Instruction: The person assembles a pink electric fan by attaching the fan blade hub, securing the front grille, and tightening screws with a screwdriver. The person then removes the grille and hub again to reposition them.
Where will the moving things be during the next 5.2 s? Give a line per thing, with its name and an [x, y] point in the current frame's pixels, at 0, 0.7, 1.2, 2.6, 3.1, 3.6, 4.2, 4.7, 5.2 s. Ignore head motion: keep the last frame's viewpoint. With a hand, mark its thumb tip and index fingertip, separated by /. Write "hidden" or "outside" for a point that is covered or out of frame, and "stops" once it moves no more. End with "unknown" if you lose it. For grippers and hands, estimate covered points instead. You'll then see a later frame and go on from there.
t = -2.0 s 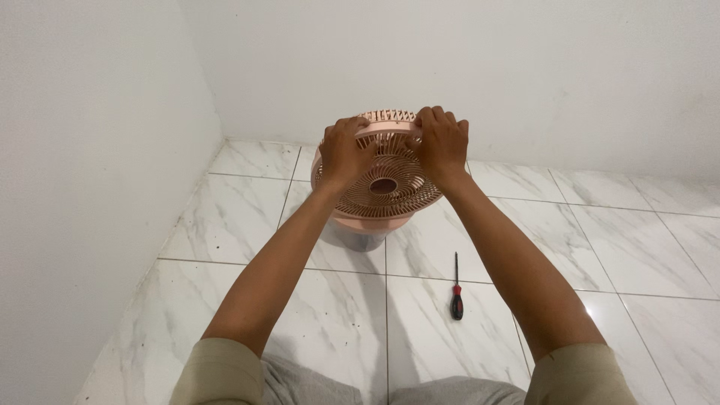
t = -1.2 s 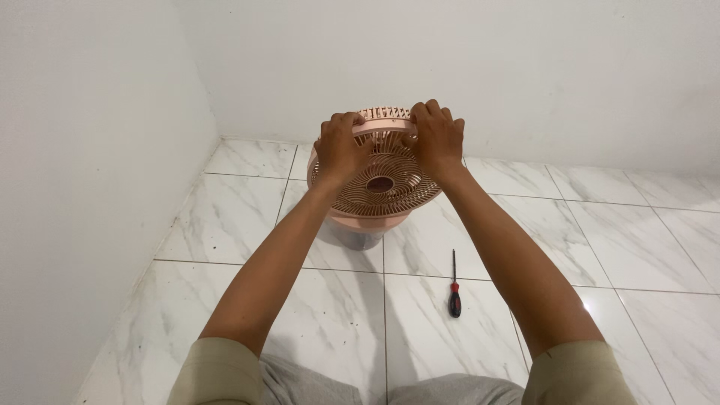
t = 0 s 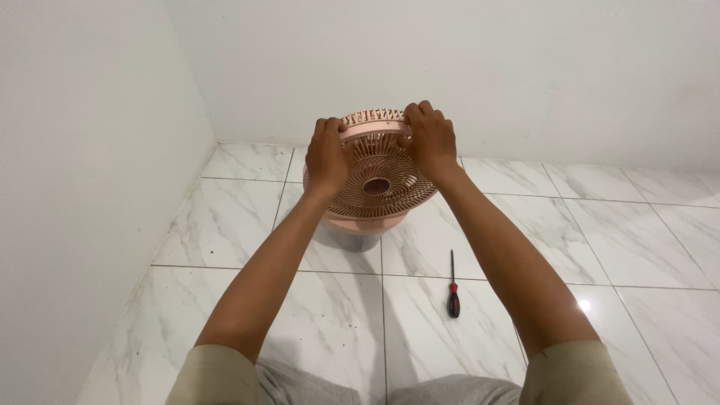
left hand: [354, 142]/[342, 130] [352, 140]/[341, 132] [350, 141]/[341, 130] [335, 151]/[326, 140] [336, 151]/[327, 142] [336, 153]/[328, 139] [338, 153]/[328, 141] [336, 152]/[329, 140] [312, 179]/[307, 186]
right hand: [397, 142]/[408, 123] [396, 145]/[408, 124] [397, 142]/[407, 121] [410, 145]/[428, 129] [410, 148]/[428, 131] [411, 153]/[432, 136] [414, 154]/[431, 140] [416, 152]/[431, 137] [425, 143]/[441, 132]

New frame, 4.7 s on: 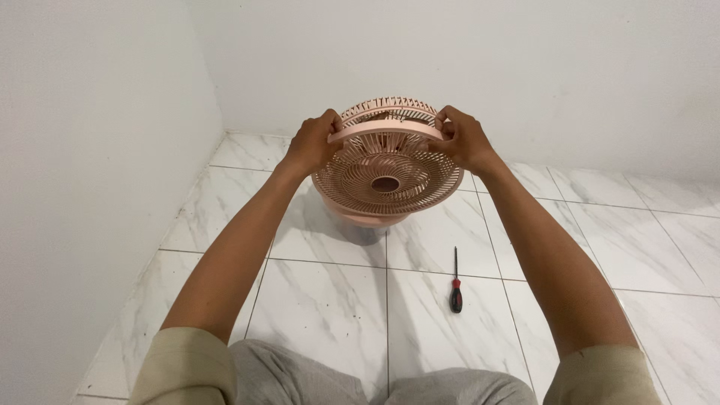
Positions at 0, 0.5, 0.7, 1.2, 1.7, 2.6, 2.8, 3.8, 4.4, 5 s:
pink front fan grille: [386, 177] [386, 184] [382, 193] [392, 212] [387, 247] [398, 277] [399, 277] [453, 255] [484, 277] [492, 281]
left hand: [346, 144]/[339, 132] [321, 170]/[315, 177] [312, 187]/[314, 191] [312, 195]/[321, 212] [312, 249]/[316, 245] [319, 268]/[323, 252] [321, 264]/[321, 246] [385, 267]/[379, 253] [430, 280]/[425, 263] [444, 274]/[443, 257]
right hand: [425, 146]/[440, 132] [436, 137]/[451, 126] [435, 137]/[448, 129] [468, 183]/[464, 191] [463, 221]/[456, 233] [525, 241]/[481, 225] [470, 255]/[470, 242] [522, 264]/[518, 254] [542, 294]/[543, 290] [536, 312]/[544, 308]

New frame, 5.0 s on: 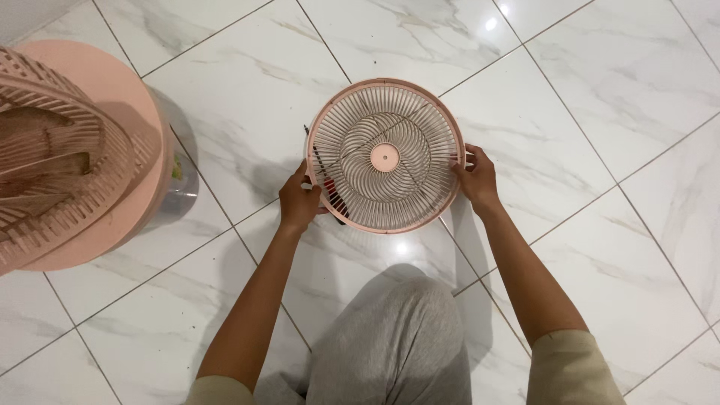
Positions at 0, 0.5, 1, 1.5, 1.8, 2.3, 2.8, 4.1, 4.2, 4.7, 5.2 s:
pink front fan grille: [385, 156] [390, 157] [385, 159] [400, 158] stops
pink electric fan body: [62, 163] [62, 163] [62, 163] [62, 163] [62, 163] [62, 163] [37, 67] [76, 31] [79, 33] [77, 25] [71, 25]
left hand: [317, 187]/[306, 158] [324, 185]/[312, 157] [326, 188]/[300, 165] [280, 213]/[250, 169] [179, 275]/[121, 216] outside unknown
right hand: [452, 163]/[460, 146] [450, 164]/[456, 147] [450, 165]/[469, 150] [407, 152]/[428, 112] [314, 184]/[331, 119] [42, 189]/outside outside outside outside outside/[2, 137] outside

